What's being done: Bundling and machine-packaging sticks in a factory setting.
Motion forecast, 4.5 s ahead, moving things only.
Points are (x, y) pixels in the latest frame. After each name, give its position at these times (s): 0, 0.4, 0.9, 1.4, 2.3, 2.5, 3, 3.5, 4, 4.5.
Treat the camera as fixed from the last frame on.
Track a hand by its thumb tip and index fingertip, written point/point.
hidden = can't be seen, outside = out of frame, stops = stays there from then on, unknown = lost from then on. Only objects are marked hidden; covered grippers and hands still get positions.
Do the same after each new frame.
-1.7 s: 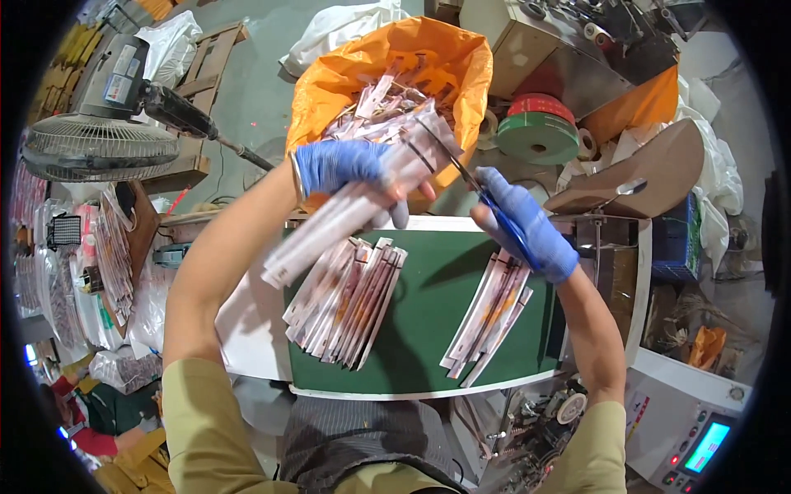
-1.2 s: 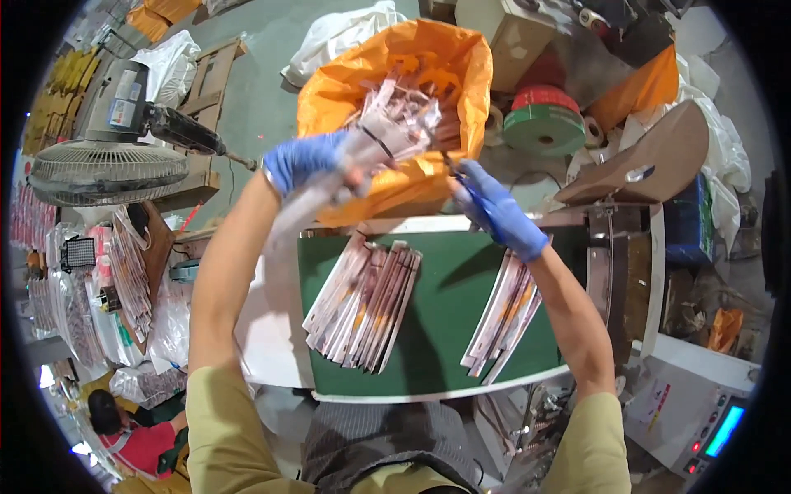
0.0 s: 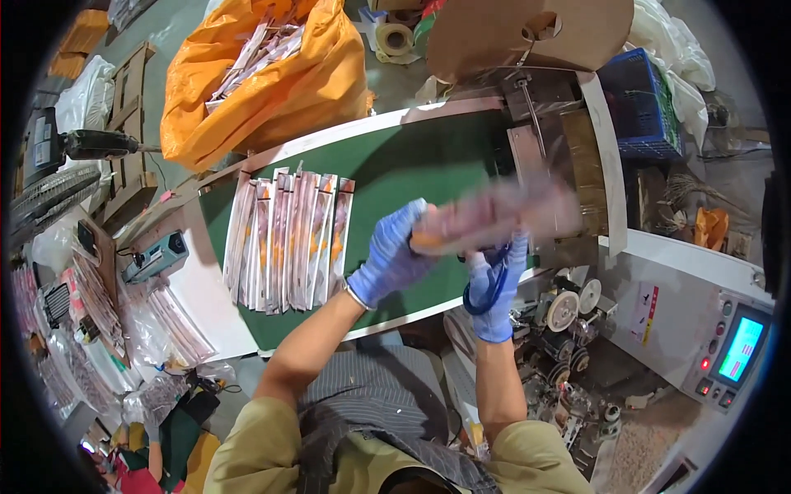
blue-handled scissors: (497, 262) (504, 235) (441, 148) (303, 76) (367, 251) (427, 351) hidden hidden hidden hidden
bundle of wrapped sticks: (488, 217) (445, 249) (310, 161) (214, 127) (183, 168) (186, 250) (353, 371) (277, 368) (267, 343) (240, 303)
left hand: (439, 242)/(430, 205) (447, 267)/(446, 222) (361, 133)/(363, 108) (260, 91)/(275, 44) (200, 158)/(216, 120) (208, 243)/(215, 208) (366, 376)/(359, 367) (250, 406)/(241, 368) (245, 339)/(242, 324) (233, 294)/(228, 275)
right hand: (473, 242)/(503, 206) (465, 249)/(496, 204) (426, 212)/(450, 123) (291, 103)/(314, 64) (350, 260)/(365, 257) (415, 356)/(421, 354) (482, 385)/(503, 372) (311, 373)/(303, 355) (249, 348)/(249, 338) (210, 314)/(195, 296)

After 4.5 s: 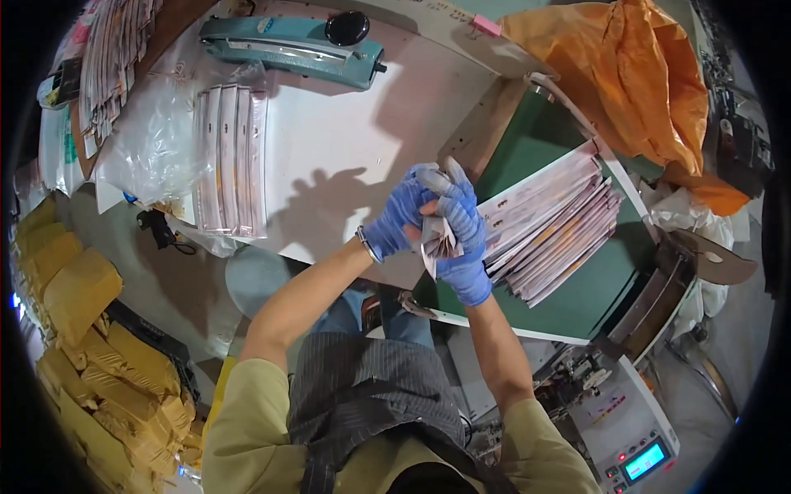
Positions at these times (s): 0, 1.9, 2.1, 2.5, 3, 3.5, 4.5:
bundle of wrapped sticks: (438, 235) (695, 271) (731, 142) (654, 85) (654, 85) hidden hidden
bundle of wrapped sticks: (571, 247) (571, 247) (571, 247) (568, 248) (588, 271) (473, 269) (456, 246)
bunch of bare wooden sticks: hidden (395, 171) (330, 145) (303, 135) (311, 156) (306, 162) (306, 162)
left hand: (448, 222)/(448, 188) (384, 191)/(375, 187) (326, 175)/(309, 164) (305, 176)/(276, 147) (361, 192)/(340, 149) (455, 217)/(462, 191) (461, 229)/(467, 215)

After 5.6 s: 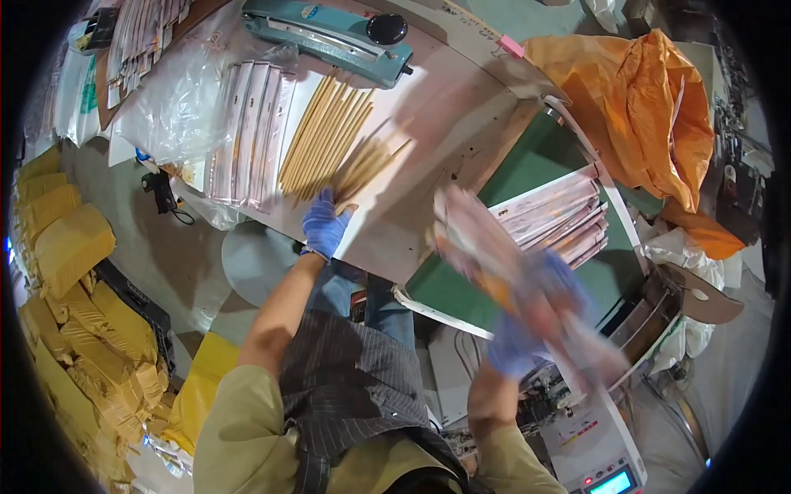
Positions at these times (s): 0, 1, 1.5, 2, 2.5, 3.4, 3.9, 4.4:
bundle of wrapped sticks: (519, 284) (713, 154) (662, 127) hidden hidden hidden hidden hidden
bundle of wrapped sticks: (571, 241) (571, 241) (567, 276) (523, 319) (472, 220) (543, 305) (522, 265) (502, 271)
bunch of bare wooden sticks: (326, 138) (339, 140) (339, 140) (337, 151) (337, 151) (337, 151) (339, 141) (342, 153)
left hand: (355, 209)/(333, 188) (354, 203)/(341, 175) (355, 200)/(346, 165) (471, 236)/(490, 222) (465, 226)/(474, 194) (407, 247)/(406, 230) (367, 205)/(333, 164) (457, 217)/(476, 191)
right hand: (551, 294)/(552, 288) (737, 154)/(759, 159) (561, 255)/(583, 264) (519, 245)/(512, 234) (439, 211)/(464, 195) (600, 330)/(588, 323) (506, 252)/(530, 248) (464, 244)/(488, 240)

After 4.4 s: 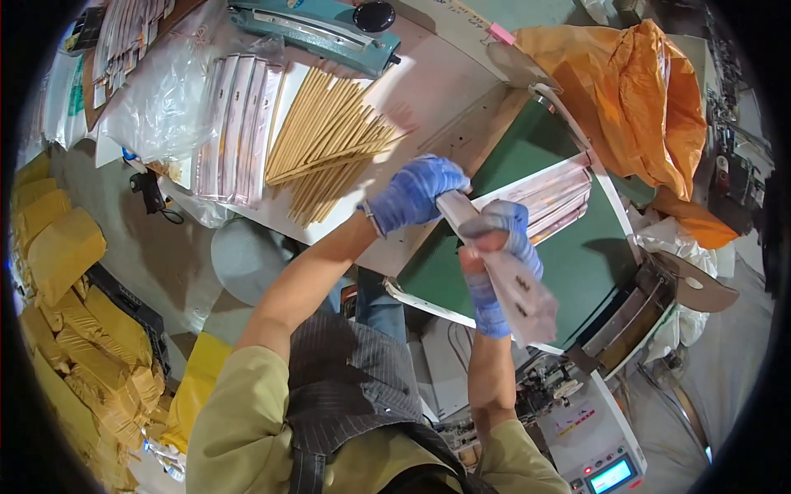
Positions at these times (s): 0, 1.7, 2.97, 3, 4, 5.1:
bundle of wrapped sticks: (497, 262) (751, 170) hidden hidden hidden hidden
bundle of wrapped sticks: (544, 203) (544, 203) (414, 246) (412, 243) (516, 309) (529, 241)
left hand: (448, 207)/(466, 180) (322, 174)/(301, 153) (427, 214)/(436, 196) (429, 212)/(436, 195) (436, 213)/(444, 179) (384, 205)/(372, 173)
right hand: (456, 234)/(481, 229) (739, 158)/(751, 157) (429, 232)/(431, 199) (426, 227)/(431, 196) (479, 287)/(510, 276) (561, 227)/(542, 223)

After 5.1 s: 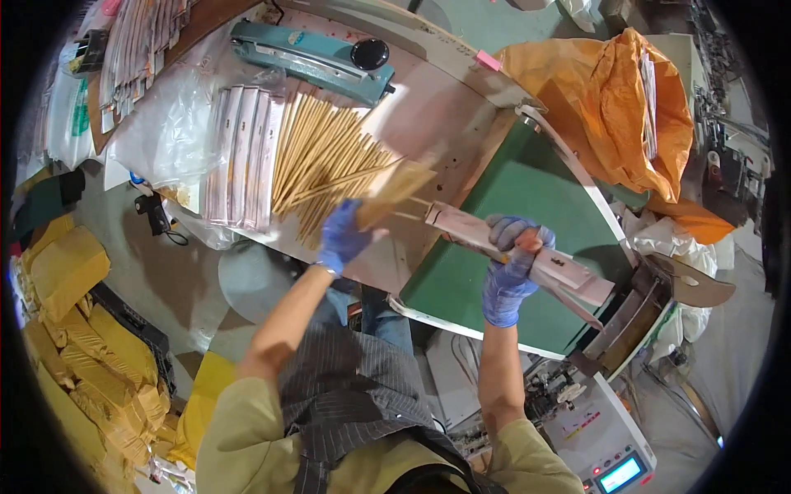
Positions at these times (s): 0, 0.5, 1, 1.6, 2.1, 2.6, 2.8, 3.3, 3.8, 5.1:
bundle of wrapped sticks: (519, 257) (727, 233) (650, 104) (650, 104) (650, 104) hidden hidden hidden hidden hidden
bunch of bare wooden sticks: (324, 161) (324, 161) (332, 159) (349, 163) (365, 174) (493, 326) (528, 347) (578, 397) outside outside
left hand: (385, 228)/(374, 198) (381, 234)/(371, 222) (306, 170)/(292, 146) (328, 173)/(300, 144) (334, 176)/(343, 185) (449, 284)/(450, 261) (508, 295)/(523, 277) (548, 361)/(565, 353) outside outside
right hand: (545, 244)/(529, 241) (748, 252)/(737, 223) (370, 209)/(396, 197) (334, 175)/(362, 187) (343, 178)/(350, 182) (434, 289)/(469, 261) (504, 325)/(549, 297) (576, 396)/(584, 373) outside outside

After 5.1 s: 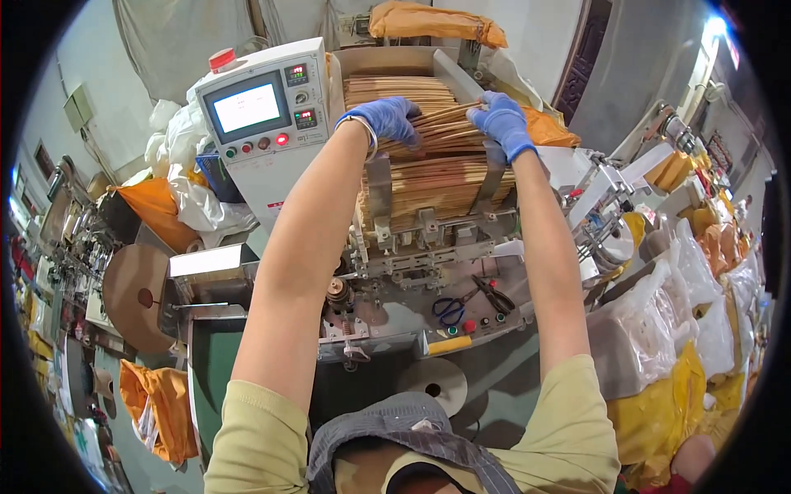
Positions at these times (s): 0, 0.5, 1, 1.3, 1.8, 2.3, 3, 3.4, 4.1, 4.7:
bunch of bare wooden sticks: (439, 126) (428, 137) (433, 143) (428, 142) (428, 153) (428, 153) hidden hidden hidden hidden
large orange sack: (158, 410) (158, 410) (158, 410) (158, 410) (158, 410) (158, 410) (158, 410) (158, 410) (168, 415) (183, 406)
left hand: (414, 148)/(416, 122) (402, 163)/(418, 128) (393, 160)/(402, 122) (393, 158)/(403, 120) (350, 129)/(367, 104) (340, 85)/(337, 67) outside (272, 457)/(256, 455) (176, 453)/(176, 463) (174, 450)/(180, 453)
right hand: (472, 112)/(484, 99) (431, 117)/(429, 100) (440, 192)/(437, 172) (430, 150)/(439, 125) (385, 128)/(398, 113) (406, 128)/(412, 120) (276, 240)/(269, 210) (261, 395)/(256, 385) (201, 425)/(176, 396) (204, 423)/(193, 425)

